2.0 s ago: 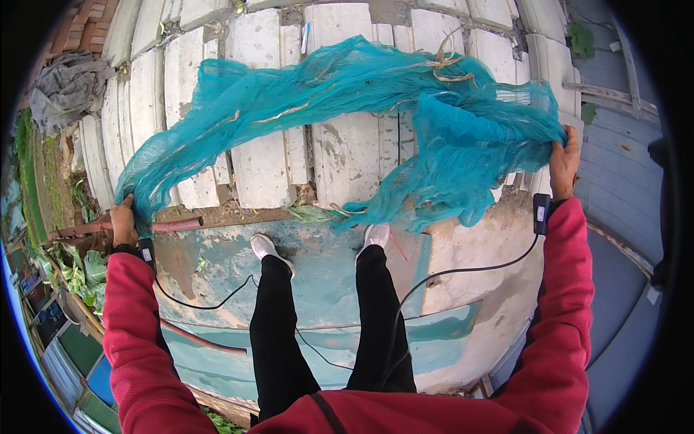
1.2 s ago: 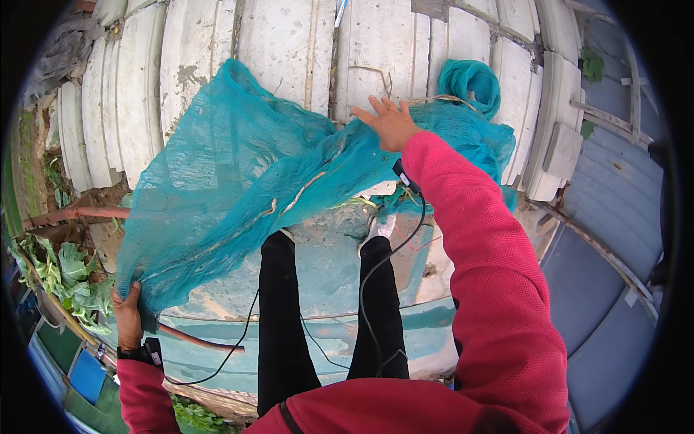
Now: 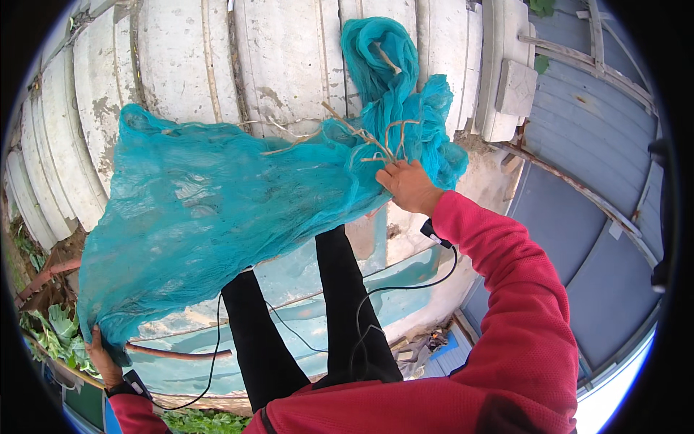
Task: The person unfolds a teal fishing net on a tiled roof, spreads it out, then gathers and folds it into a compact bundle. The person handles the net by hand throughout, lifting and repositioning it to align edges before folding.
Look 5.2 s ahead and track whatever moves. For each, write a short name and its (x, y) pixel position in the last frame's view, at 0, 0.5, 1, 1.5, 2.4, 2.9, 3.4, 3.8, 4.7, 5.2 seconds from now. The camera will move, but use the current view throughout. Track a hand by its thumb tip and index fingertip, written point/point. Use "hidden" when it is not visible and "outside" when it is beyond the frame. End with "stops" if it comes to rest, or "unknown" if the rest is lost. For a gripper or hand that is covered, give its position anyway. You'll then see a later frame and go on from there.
teal fishing net: (287, 190) (279, 158) (284, 166) (320, 129) (335, 133) hidden hidden (615, 234) hidden (228, 98)
left hand: (93, 328)/(93, 321) (83, 327)/(85, 321) (89, 327)/(90, 320) (72, 296)/(79, 288) (40, 261)/(47, 251) unknown
right hand: (397, 188)/(385, 181) (390, 140)/(387, 135) (349, 127)/(343, 119) (428, 94)/(429, 84) (457, 94)/(455, 91) unknown

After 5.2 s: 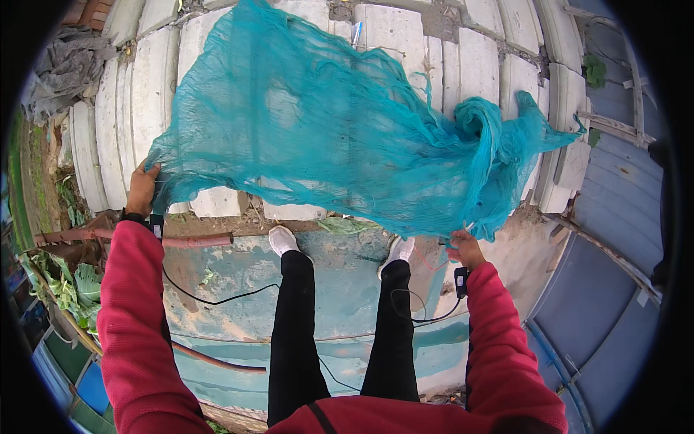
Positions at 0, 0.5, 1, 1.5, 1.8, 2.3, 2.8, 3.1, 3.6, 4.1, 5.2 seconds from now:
teal fishing net: (352, 136) (364, 136) (411, 147) (395, 145) (398, 152) (370, 154) (387, 158) (394, 159) (409, 173) (400, 176) (412, 147)
left hand: (158, 163)/(161, 154) (252, 159)/(252, 131) (402, 209)/(394, 186) (315, 180)/(287, 173) (300, 210)/(287, 191) (212, 181)/(206, 162) (339, 167)/(346, 154) (370, 166)/(376, 148) (360, 127)/(357, 121) (355, 163)/(357, 157) (337, 126)/(336, 123)
right hand: (454, 239)/(456, 233) (401, 220)/(396, 215) (455, 225)/(452, 217) (377, 193)/(385, 171) (379, 199)/(387, 181) (488, 178)/(482, 179) (443, 165)/(450, 152) (462, 152)/(470, 138) (485, 246)/(481, 246) (485, 149)/(494, 134) (518, 235)/(516, 232)

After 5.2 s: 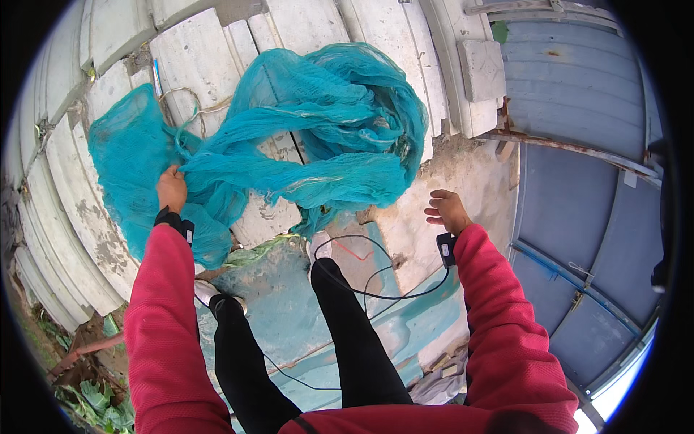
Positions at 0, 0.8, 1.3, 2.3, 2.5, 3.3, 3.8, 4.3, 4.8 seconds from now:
teal fishing net: (271, 146) (286, 147) (358, 133) (265, 236) (256, 247) (523, 29) (340, 77) (243, 160) (244, 172)
left hand: (180, 173)/(181, 168) (274, 174)/(289, 135) (332, 187)/(313, 141) (235, 424)/(257, 425) (186, 411)/(204, 407) (22, 255)/(24, 232) (80, 93)/(69, 35) (137, 263)/(119, 250) (152, 244)/(135, 242)
right hand: (432, 189)/(430, 184) (380, 134)/(382, 123) (517, 58)/(503, 44) (336, 161)/(353, 140) (367, 149)/(369, 143) unknown

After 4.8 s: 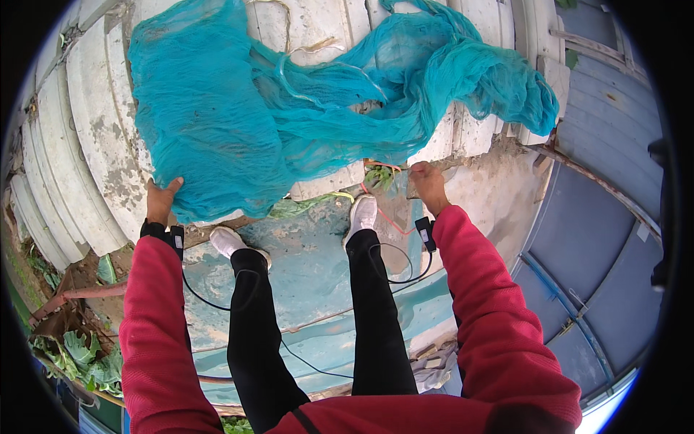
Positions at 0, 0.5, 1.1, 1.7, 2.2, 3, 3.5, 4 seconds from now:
teal fishing net: (320, 114) (317, 113) (290, 70) (274, 81) (275, 83) (259, 94) (209, 18) hidden
left hand: (180, 177)/(156, 174) (159, 185)/(159, 178) (98, 230)/(104, 222) (89, 261)/(98, 251) (90, 266)/(98, 255) (79, 276)/(79, 265) unknown
right hand: (406, 176)/(411, 167) (375, 114)/(380, 122) (374, 67)/(378, 63) (312, 92)/(318, 92) (355, 60)/(365, 56) (352, 91)/(356, 94) (560, 99)/(553, 102) (616, 203)/(612, 182)

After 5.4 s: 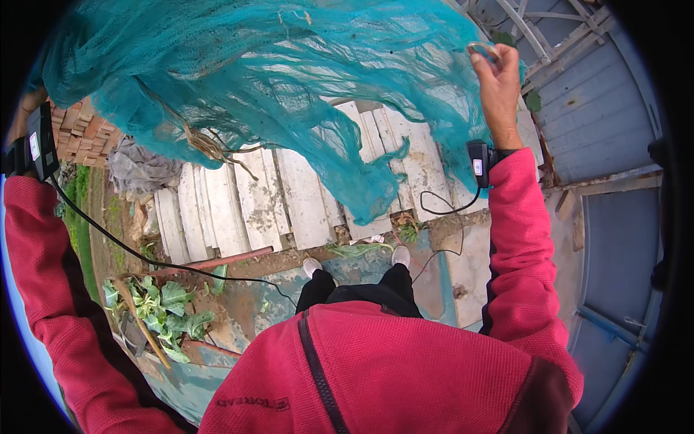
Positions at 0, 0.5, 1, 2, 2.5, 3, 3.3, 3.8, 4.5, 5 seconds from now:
teal fishing net: (271, 76) (265, 93) (260, 111) (323, 106) (294, 68) (267, 75) (249, 80) (261, 69) (282, 81) (266, 87)
right hand: (476, 56)/(490, 51) (315, 172)/(323, 149) (404, 112)/(403, 105) (462, 66)/(457, 63) (454, 32)/(453, 27) (370, 163)/(369, 150) (315, 176)/(330, 141) (321, 118)/(341, 106) (313, 145)/(334, 128) (302, 140)/(305, 138)

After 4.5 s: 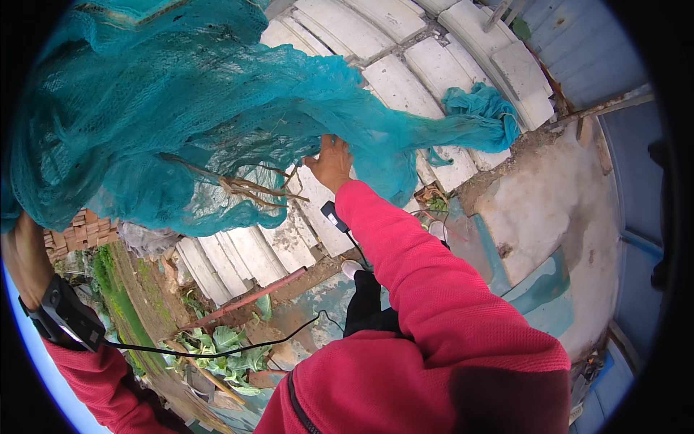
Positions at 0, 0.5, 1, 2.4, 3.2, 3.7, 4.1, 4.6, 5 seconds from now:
teal fishing net: (239, 114) (225, 128) (232, 154) (402, 113) (353, 147) (241, 204) (272, 215) (276, 210) (301, 203)
left hand: (41, 208)/(36, 192) (41, 218)/(35, 202) (63, 194)/(55, 181) (346, 210)/(332, 196) (162, 108)/(164, 96) (71, 218)/(67, 214) (158, 232)/(155, 228) (134, 245)/(133, 243) (259, 251)/(257, 242)
right hand: (307, 160)/(323, 133) (293, 158)/(297, 153) (372, 156)/(374, 139) (443, 32)/(432, 25) (460, 101)/(446, 82) (450, 159)/(444, 142) (423, 194)/(419, 183) (372, 231)/(370, 218) (327, 237)/(327, 224)

